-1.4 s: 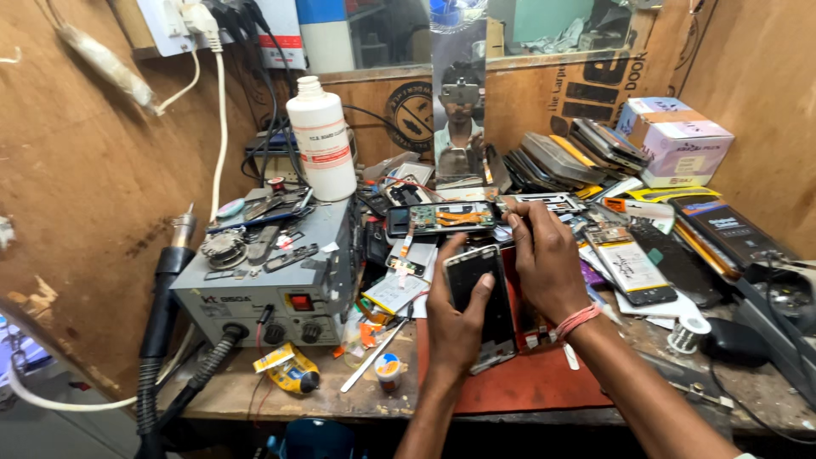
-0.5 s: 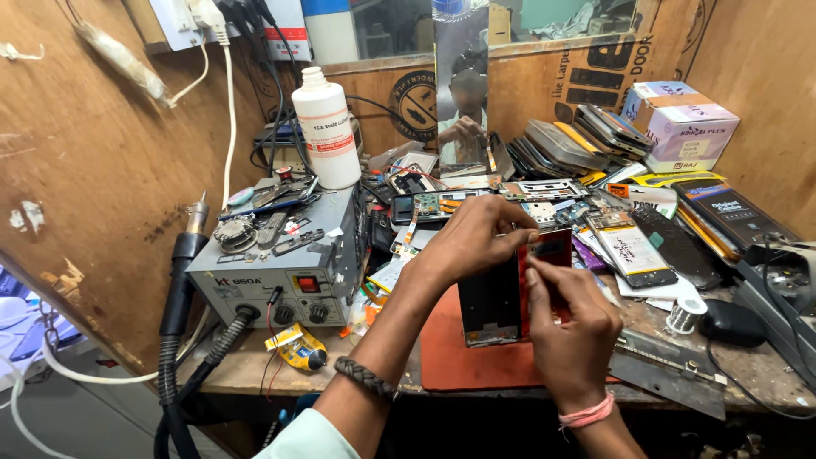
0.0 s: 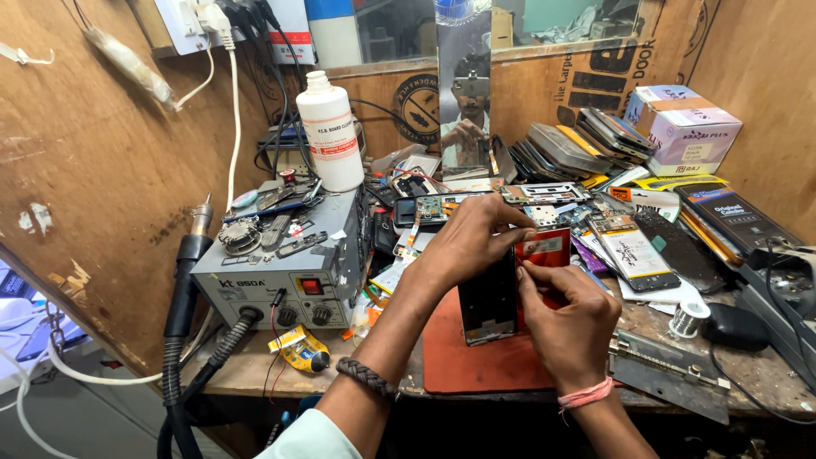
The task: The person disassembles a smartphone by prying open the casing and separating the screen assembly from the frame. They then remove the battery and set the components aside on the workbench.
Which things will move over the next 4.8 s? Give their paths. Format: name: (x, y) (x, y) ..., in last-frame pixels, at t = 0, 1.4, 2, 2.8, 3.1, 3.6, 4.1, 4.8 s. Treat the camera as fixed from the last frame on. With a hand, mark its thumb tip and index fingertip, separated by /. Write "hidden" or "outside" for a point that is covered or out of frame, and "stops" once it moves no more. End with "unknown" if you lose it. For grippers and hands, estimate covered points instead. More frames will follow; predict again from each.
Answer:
right hand: (523, 273)/(527, 263) (519, 263)/(521, 249) (526, 271)/(532, 261) (515, 269)/(518, 259) (513, 276)/(514, 266) (510, 296)/(512, 286) (506, 317)/(510, 311) (514, 327)/(521, 313)

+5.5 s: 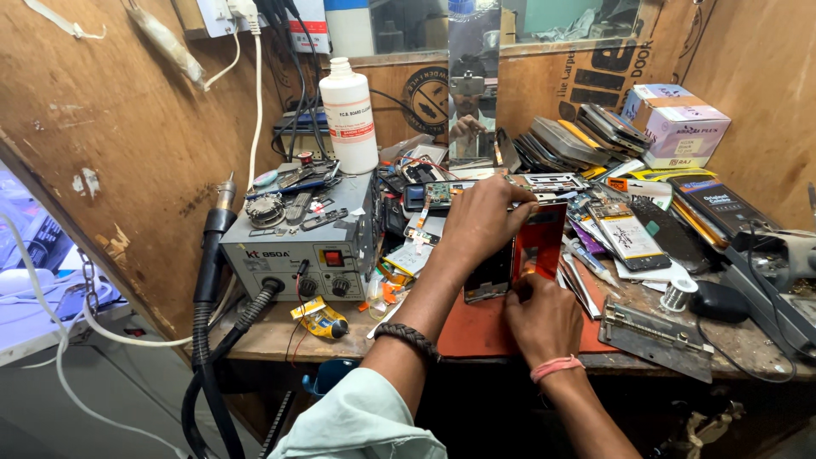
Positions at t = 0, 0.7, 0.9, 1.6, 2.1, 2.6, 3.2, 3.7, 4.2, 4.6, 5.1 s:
dark phone frame with metal plate: (490, 268) (490, 268) (490, 268) (490, 268) (491, 268) (491, 270) (492, 270) (491, 272) (489, 267) (483, 269) (470, 244)
left hand: (533, 209)/(531, 202) (532, 206)/(530, 199) (531, 209)/(530, 200) (529, 207)/(528, 198) (529, 206)/(528, 200) (529, 205)/(528, 200) (528, 205)/(525, 198) (521, 203)/(520, 200) (517, 204)/(514, 199) (519, 207)/(514, 198) (474, 221)/(435, 208)
right hand: (513, 292)/(516, 288) (511, 295)/(519, 290) (510, 296)/(519, 292) (525, 295)/(518, 288) (520, 292)/(520, 287) (513, 290)/(520, 288) (513, 291)/(518, 290) (508, 294)/(512, 289) (560, 282)/(564, 277) (543, 265)/(564, 238) (540, 267)/(552, 248)

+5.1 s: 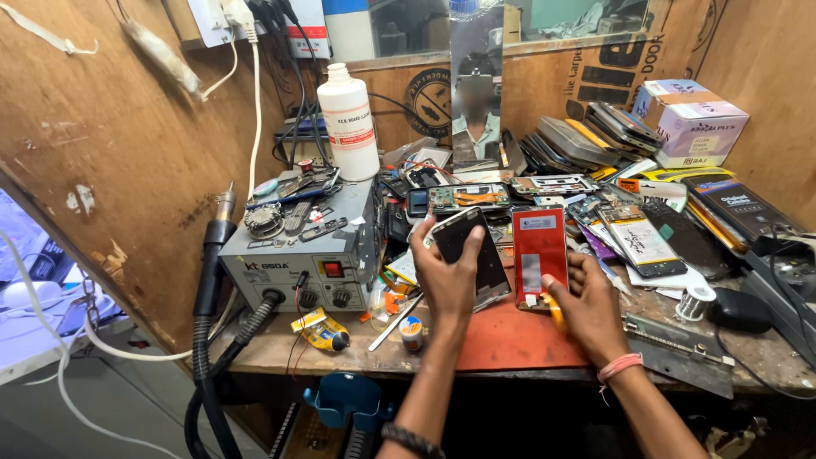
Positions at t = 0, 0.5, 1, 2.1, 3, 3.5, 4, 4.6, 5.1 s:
dark phone frame with metal plate: (473, 256) (475, 265) (483, 278) (492, 284) (497, 308) (505, 288) stops
red-backed phone screen assembly: (541, 259) (549, 261) (546, 266) (542, 260) (523, 271) (561, 241) (587, 222) (598, 223) (597, 235)
left hand: (476, 233)/(437, 220) (461, 261)/(453, 247) (462, 268)/(465, 255) (483, 280)/(476, 259) (508, 269)/(500, 264) (483, 273)/(488, 262) (501, 287)/(462, 267) (519, 294)/(471, 277) (507, 284)/(473, 277)
right hand: (546, 278)/(558, 258) (562, 274)/(563, 258) (566, 272)/(559, 258) (563, 278)/(561, 256) (533, 298)/(539, 265) (562, 252)/(570, 243) (604, 216)/(567, 211) (613, 215)/(611, 227) (559, 310)/(554, 324)

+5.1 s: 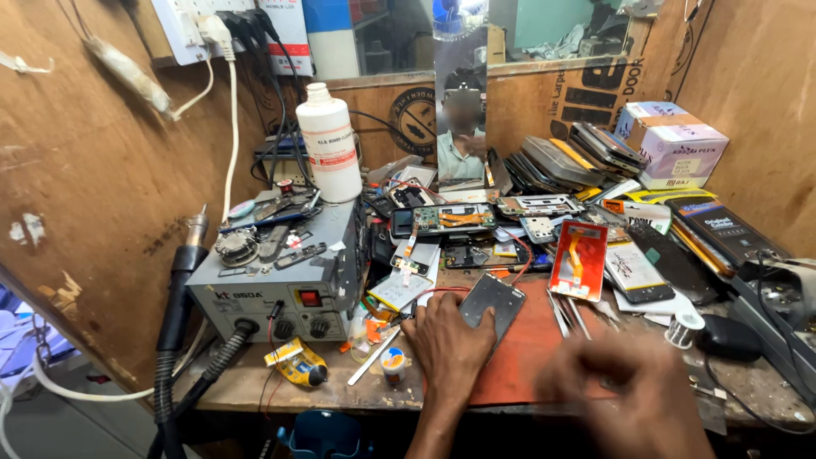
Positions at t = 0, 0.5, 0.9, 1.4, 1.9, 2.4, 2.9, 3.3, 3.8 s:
left hand: (491, 312)/(456, 303) (487, 307)/(468, 290) (484, 301)/(474, 283) (481, 304)/(473, 288) stops
right hand: (544, 345)/(539, 358) (569, 398)/(560, 395) (606, 323)/(605, 313) (609, 317)/(611, 309) (608, 306)/(623, 310) (591, 296)/(593, 299) (614, 333)/(616, 329) (608, 327)/(622, 328) (584, 329)/(586, 319)

